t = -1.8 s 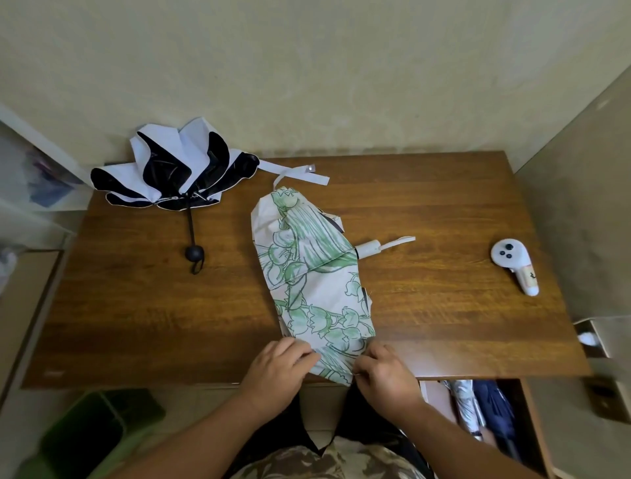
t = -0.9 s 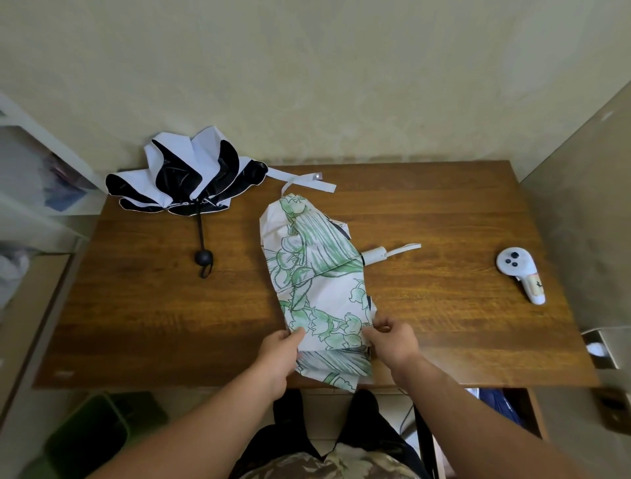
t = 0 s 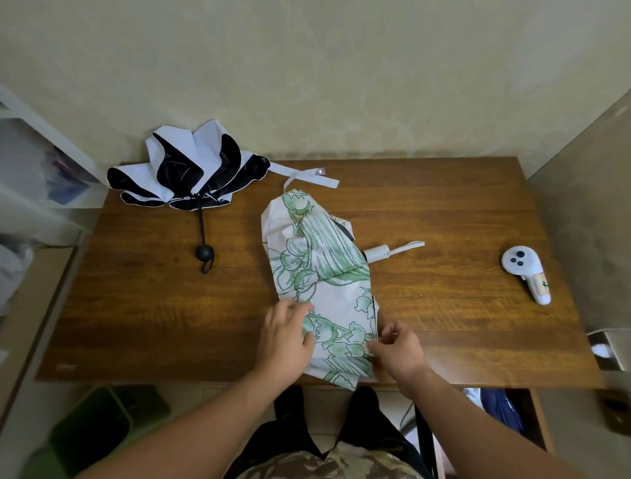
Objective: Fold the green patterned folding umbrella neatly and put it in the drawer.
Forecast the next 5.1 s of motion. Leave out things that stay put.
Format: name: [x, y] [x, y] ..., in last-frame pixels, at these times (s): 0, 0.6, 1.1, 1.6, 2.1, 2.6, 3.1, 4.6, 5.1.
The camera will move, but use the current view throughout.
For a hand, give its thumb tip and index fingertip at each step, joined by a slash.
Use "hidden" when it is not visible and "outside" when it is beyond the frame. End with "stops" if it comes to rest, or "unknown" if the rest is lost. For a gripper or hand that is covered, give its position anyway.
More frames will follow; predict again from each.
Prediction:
green patterned folding umbrella: [320, 278] [322, 275] [315, 276] [316, 277] [317, 277] [319, 278] [311, 264] stops
left hand: [309, 332]/[311, 307] [298, 275]/[302, 264] [300, 293]/[307, 285] [311, 347]/[314, 347] [311, 345]/[321, 325] [300, 343]/[310, 325] [296, 329]/[306, 320] [320, 322]/[324, 315] [316, 284]/[322, 279]
right hand: [370, 347]/[385, 340] [367, 252]/[363, 249] [360, 298]/[352, 285] [345, 294]/[337, 273] [359, 315]/[339, 242] [360, 327]/[342, 255] [359, 269]/[339, 247] [359, 327]/[358, 329] [349, 340]/[354, 355]

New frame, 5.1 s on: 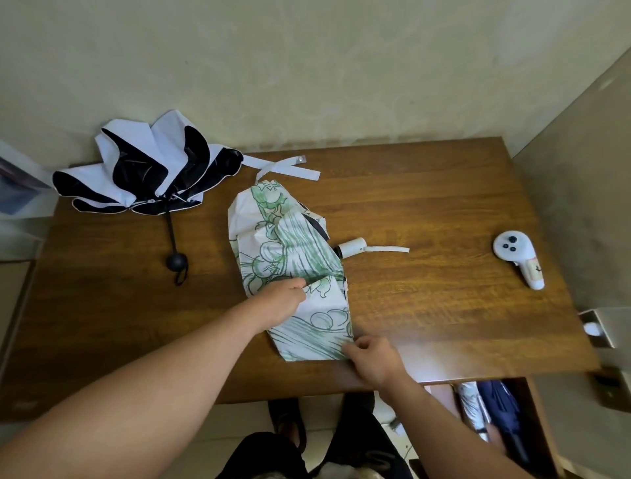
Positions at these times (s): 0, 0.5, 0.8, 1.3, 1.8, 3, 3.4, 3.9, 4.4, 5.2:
green patterned folding umbrella: [293, 267] [292, 269] [292, 269] [290, 267] [299, 270] [303, 273] [295, 276] [290, 280] [294, 280] [302, 277]
left hand: [304, 289]/[309, 282] [307, 336]/[315, 329] [307, 333]/[311, 332] [322, 345]/[325, 317] [307, 358]/[323, 320] [269, 381]/[276, 340] [268, 302]/[252, 257] [246, 276]/[254, 270] [254, 280]/[257, 274] [266, 321]/[267, 316]
right hand: [343, 345]/[349, 362] [343, 350]/[349, 350] [352, 300]/[351, 279] [347, 265]/[348, 257] [325, 277]/[339, 260] [332, 346]/[335, 302] [330, 308]/[339, 272] [341, 285]/[326, 279] [331, 274]/[335, 271] [349, 326]/[337, 315]

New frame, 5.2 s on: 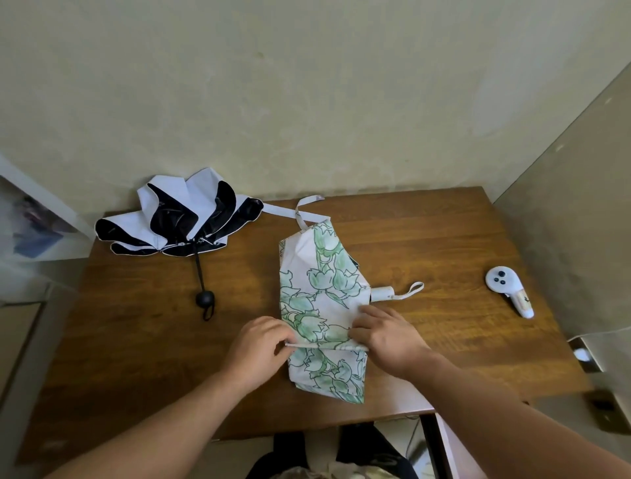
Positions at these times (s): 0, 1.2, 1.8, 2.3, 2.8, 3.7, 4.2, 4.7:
left hand: [295, 350]/[297, 346] [302, 346]/[338, 315] [302, 361]/[291, 371] [305, 249]/[313, 253] [305, 270]/[310, 262] [295, 274]/[301, 267] [307, 298]/[314, 280] [288, 289]/[295, 275]
right hand: [368, 354]/[357, 344] [353, 330]/[333, 310] [363, 330]/[351, 312] [359, 346]/[348, 329] [365, 321]/[353, 312] [349, 273]/[346, 258] [352, 282]/[353, 277] [358, 290]/[358, 281]

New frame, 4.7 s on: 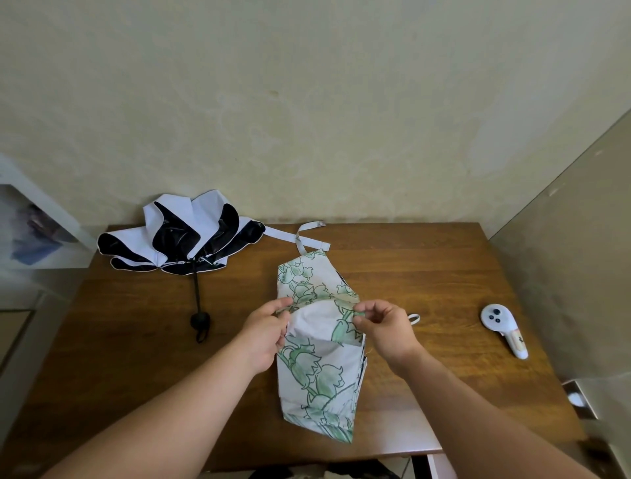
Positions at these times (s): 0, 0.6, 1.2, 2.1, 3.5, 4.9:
left hand: [284, 316]/[293, 302] [286, 310]/[292, 301] [279, 296]/[278, 287] [294, 301]/[293, 282] [289, 304]/[296, 297] [296, 320]/[294, 297]
right hand: [354, 322]/[355, 313] [357, 326]/[355, 317] [356, 331]/[354, 323] [358, 316]/[358, 311] [352, 308]/[355, 307] [346, 309]/[347, 308]

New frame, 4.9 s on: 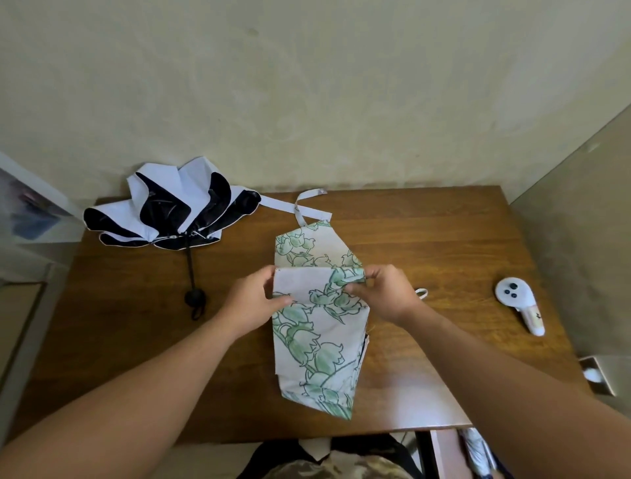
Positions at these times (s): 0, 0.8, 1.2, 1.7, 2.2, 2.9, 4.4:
left hand: [291, 299]/[289, 275] [274, 373]/[288, 366] [262, 383]/[278, 372] [296, 355]/[325, 327] [303, 345]/[315, 338] [288, 251]/[283, 237] [283, 288]/[285, 286]
right hand: [345, 288]/[346, 287] [362, 374]/[350, 360] [349, 387]/[328, 358] [352, 389]/[329, 359] [342, 297]/[336, 279] [355, 266]/[356, 257] [345, 290]/[359, 263]

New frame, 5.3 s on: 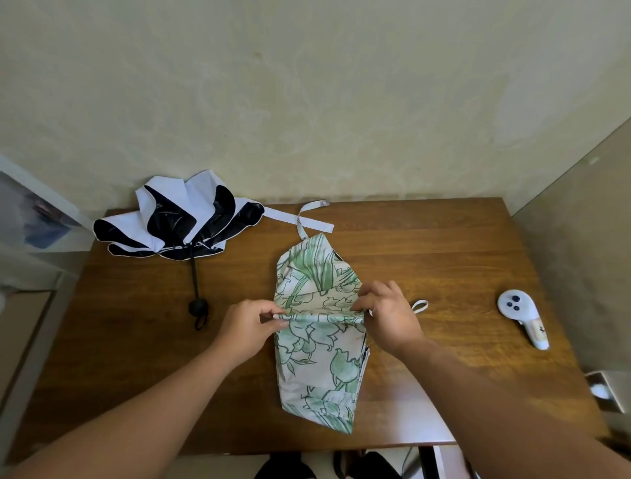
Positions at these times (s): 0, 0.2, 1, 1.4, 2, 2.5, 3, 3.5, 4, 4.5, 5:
green patterned folding umbrella: [320, 329] [320, 329] [318, 331] [317, 331] [318, 326] [318, 325] [321, 340] [321, 346] stops
left hand: [287, 322]/[288, 316] [286, 325]/[285, 322] [289, 368]/[292, 365] [301, 371]/[310, 364] [281, 300]/[288, 294] [295, 264]/[295, 263] [298, 304]/[300, 296] [293, 328]/[304, 317] [292, 296]/[296, 276] [288, 296]/[290, 284] [286, 291]/[289, 291]
right hand: [365, 319]/[352, 309] [368, 321]/[355, 315] [362, 383]/[354, 369] [354, 386]/[358, 377] [347, 319]/[334, 307] [354, 329]/[344, 311] [338, 281]/[350, 279] [334, 306]/[345, 308] [350, 286]/[348, 294] [355, 292]/[351, 299] [351, 296]/[353, 300]

